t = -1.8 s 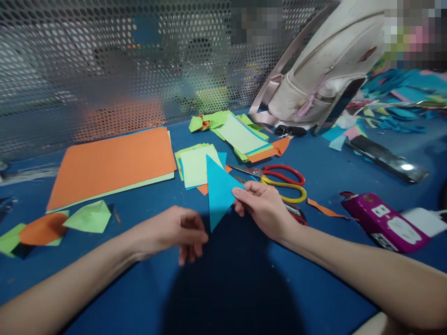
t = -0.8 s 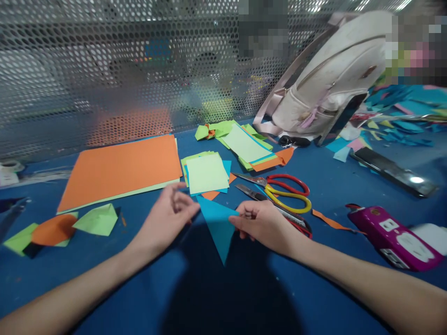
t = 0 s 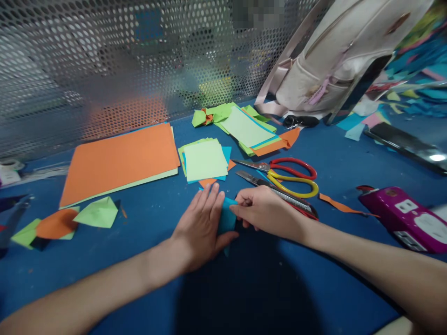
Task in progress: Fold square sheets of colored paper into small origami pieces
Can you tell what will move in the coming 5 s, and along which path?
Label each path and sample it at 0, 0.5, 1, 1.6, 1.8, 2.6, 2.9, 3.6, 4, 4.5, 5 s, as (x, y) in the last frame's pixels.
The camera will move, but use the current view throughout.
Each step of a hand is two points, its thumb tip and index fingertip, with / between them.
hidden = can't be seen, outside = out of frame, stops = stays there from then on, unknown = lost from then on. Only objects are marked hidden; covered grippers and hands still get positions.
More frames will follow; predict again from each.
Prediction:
blue square origami paper: (226, 216) (222, 215) (226, 237) (232, 265) (229, 260) (223, 250) (223, 249) (225, 256) (227, 256) (229, 259) (223, 247)
left hand: (238, 235)/(227, 195) (224, 250)/(211, 195) (231, 275)/(236, 268) outside/(248, 299) outside/(247, 294) outside/(243, 289) outside/(240, 289) outside/(209, 282) outside/(207, 279) outside/(203, 287) (189, 299)/(202, 263)
right hand: (232, 208)/(241, 218) (234, 209)/(245, 216) (232, 229)/(246, 236) (233, 252)/(244, 255) (231, 245)/(240, 251) outside/(224, 292) outside/(230, 286) outside/(233, 296) outside/(237, 304) outside/(278, 333) (232, 238)/(217, 219)

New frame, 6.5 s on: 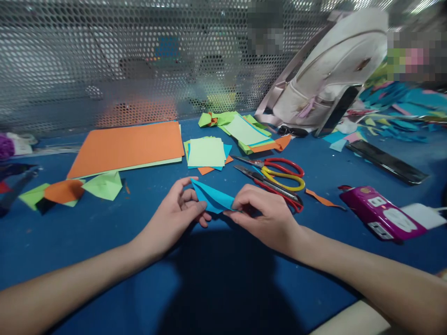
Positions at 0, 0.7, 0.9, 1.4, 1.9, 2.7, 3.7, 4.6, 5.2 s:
blue square origami paper: (213, 198) (221, 206) (219, 210) (223, 211) (225, 222) (228, 225) stops
left hand: (210, 200)/(202, 182) (200, 205)/(204, 183) (203, 207)/(204, 181) (203, 214)/(210, 183) (199, 215)/(212, 190) (194, 221)/(214, 220) (196, 223)/(210, 221) (198, 223)/(205, 226) (198, 223)/(205, 227)
right hand: (227, 210)/(236, 218) (233, 200)/(229, 174) (235, 204)/(226, 183) (236, 201)/(228, 193) (241, 203)/(239, 207) (241, 209)/(230, 211) (241, 219)/(245, 225) (244, 220)/(249, 226) (246, 222)/(251, 230)

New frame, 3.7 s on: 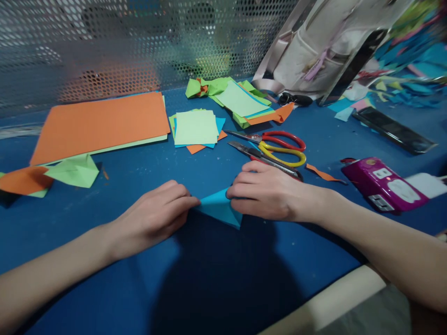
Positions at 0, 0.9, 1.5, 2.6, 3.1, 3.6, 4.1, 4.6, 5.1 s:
blue square origami paper: (222, 207) (223, 206) (223, 207) (230, 204) (232, 201) (231, 195) (223, 204) (230, 202) (236, 190)
left hand: (185, 208)/(201, 204) (187, 208)/(195, 211) (187, 208)/(195, 211) (215, 244)/(224, 219) (224, 254)/(227, 212) (226, 273)/(229, 220) (212, 286)/(201, 215) (234, 288)/(228, 222) (240, 296)/(233, 225)
right hand: (235, 201)/(240, 206) (238, 201)/(243, 207) (241, 203)/(245, 211) (246, 213)/(251, 219) (255, 219)/(254, 219) (252, 218)/(252, 219) (256, 218)/(258, 221) (242, 214)/(241, 214) (204, 275)/(202, 205)

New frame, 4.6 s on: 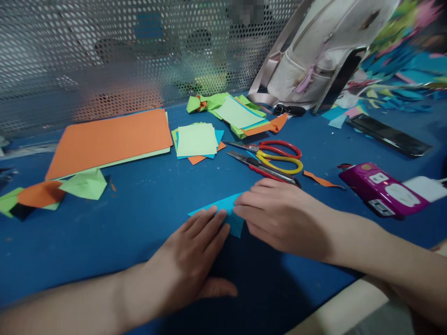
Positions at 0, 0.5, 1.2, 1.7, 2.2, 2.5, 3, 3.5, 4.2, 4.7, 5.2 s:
blue square origami paper: (230, 210) (235, 198) (218, 204) (224, 213) (228, 212) (231, 210) (218, 217) (220, 216) (220, 214) (220, 223) (213, 207)
left hand: (236, 298)/(228, 230) (242, 306)/(233, 233) (236, 304)/(233, 226) (228, 303)/(228, 227) (224, 295)/(226, 230) (226, 283)/(226, 229) (218, 276)/(211, 224) (207, 248)/(194, 223) (198, 213)/(198, 193) (195, 203)/(193, 182) (193, 212)/(196, 178)
right hand: (241, 222)/(241, 222) (206, 283)/(203, 214) (217, 274)/(221, 205) (223, 268)/(227, 200) (230, 251)/(240, 190) (254, 187)/(247, 176) (227, 273)/(217, 209) (234, 238)/(230, 198) (228, 197)/(245, 214) (225, 202)/(229, 203) (232, 197)/(223, 189)

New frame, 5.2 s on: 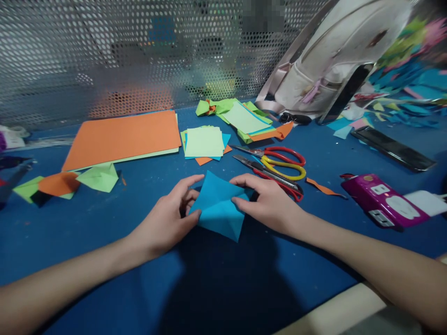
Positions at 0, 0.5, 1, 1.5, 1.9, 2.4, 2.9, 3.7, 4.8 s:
blue square origami paper: (219, 206) (225, 216) (228, 217) (236, 218) (235, 227) (228, 215) (229, 218) (222, 219) (222, 213)
left hand: (200, 209)/(204, 178) (195, 208)/(208, 191) (195, 214)/(205, 217) (219, 255)/(232, 222) (224, 261)/(230, 221) (217, 273)/(208, 228) (204, 228)/(203, 218) (193, 212)/(194, 217) (199, 208)/(198, 203)
right hand: (237, 197)/(229, 189) (242, 199)/(237, 204) (249, 200)/(242, 211) (248, 204)/(240, 212) (241, 216)/(223, 209) (258, 211)/(244, 196) (254, 205)/(244, 201) (238, 210)/(229, 216) (238, 203)/(231, 204)

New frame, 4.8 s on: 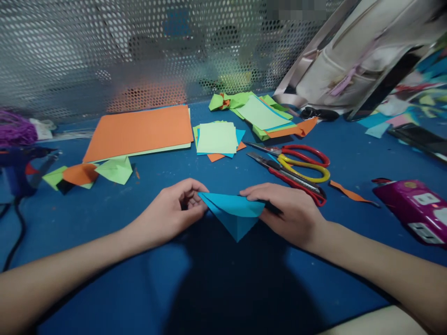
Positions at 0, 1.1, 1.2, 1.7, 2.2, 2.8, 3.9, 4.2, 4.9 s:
blue square origami paper: (234, 212) (226, 213) stops
left hand: (210, 205)/(208, 200) (195, 192)/(201, 197) (196, 192)/(202, 197) (195, 192)/(196, 198) (193, 191)/(196, 198) (192, 190)/(200, 197) (195, 193)/(200, 198) (213, 208)/(200, 200) (216, 216)/(198, 199)
right hand: (252, 203)/(244, 204) (248, 205)/(241, 211) (245, 205)/(238, 208) (242, 210)/(236, 218) (240, 209)/(238, 217) (243, 213)/(238, 218) (243, 215)/(239, 217) (240, 214)/(237, 216) (244, 218)/(233, 213)

